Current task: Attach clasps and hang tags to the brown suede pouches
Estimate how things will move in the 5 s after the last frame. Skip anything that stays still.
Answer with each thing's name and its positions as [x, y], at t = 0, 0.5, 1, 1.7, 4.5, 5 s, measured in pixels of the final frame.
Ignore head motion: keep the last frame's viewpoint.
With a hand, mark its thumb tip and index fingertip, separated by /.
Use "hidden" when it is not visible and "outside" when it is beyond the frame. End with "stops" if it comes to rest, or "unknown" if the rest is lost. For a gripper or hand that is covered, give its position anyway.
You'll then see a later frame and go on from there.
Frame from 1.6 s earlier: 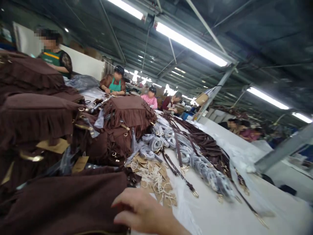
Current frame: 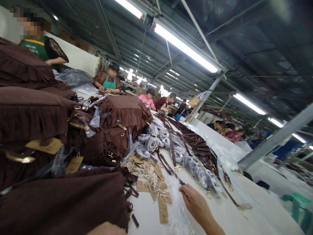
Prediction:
brown suede zip pouch: [68, 206] [68, 206] [68, 206] [60, 215] hidden hidden
plastic-wrapped coiled strap with gold clasps: hidden hidden hidden hidden [144, 141] [103, 158]
right hand: [183, 192]/[178, 195] [172, 187]/[169, 192] unknown

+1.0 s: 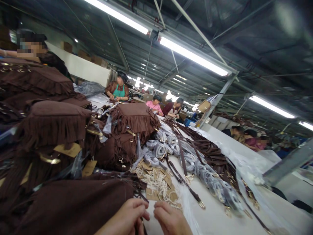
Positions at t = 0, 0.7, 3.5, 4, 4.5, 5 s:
brown suede zip pouch: [78, 208] [76, 216] hidden outside stops
plastic-wrapped coiled strap with gold clasps: hidden hidden [152, 148] [115, 163] [100, 171] [101, 176]
left hand: [151, 207]/[152, 211] [126, 181]/[128, 180] unknown

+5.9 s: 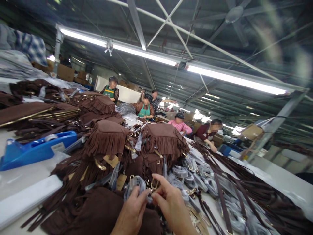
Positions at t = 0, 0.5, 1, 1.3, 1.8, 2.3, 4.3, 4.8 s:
brown suede zip pouch: [108, 212] [108, 212] [108, 212] [108, 212] outside outside [122, 231] [122, 228]
plastic-wrapped coiled strap with gold clasps: [138, 189] [143, 194] [148, 201] [147, 212] outside outside outside outside
left hand: [145, 201]/[152, 195] [177, 147]/[176, 147] [147, 192]/[147, 204] [151, 198]/[152, 200] outside [128, 212]/[119, 225] outside unknown

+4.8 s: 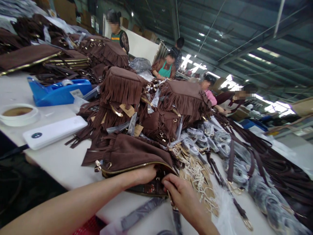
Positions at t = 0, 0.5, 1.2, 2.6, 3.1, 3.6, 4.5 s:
plastic-wrapped coiled strap with gold clasps: [172, 227] [170, 233] [167, 231] [162, 208] [161, 208] [160, 212] [158, 210]
right hand: [165, 181]/[163, 191] [168, 181]/[164, 190] [166, 177]/[159, 183] [165, 178]/[167, 171] [167, 175]/[168, 169] [175, 187]/[169, 183] [167, 188]/[161, 189]

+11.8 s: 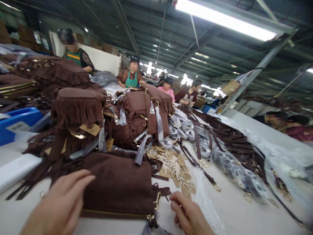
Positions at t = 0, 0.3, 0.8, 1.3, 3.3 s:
brown suede zip pouch: [117, 185] [109, 182] [112, 175] [112, 172] [99, 182]
left hand: [94, 199]/[109, 184] [151, 209]/[159, 204] [145, 198]/[160, 196] [147, 204]/[160, 202] [151, 169]/[154, 168]
right hand: [172, 203]/[168, 205] [168, 199]/[161, 197] [199, 176]/[198, 184] [198, 182]/[196, 180] [169, 131]/[167, 131]

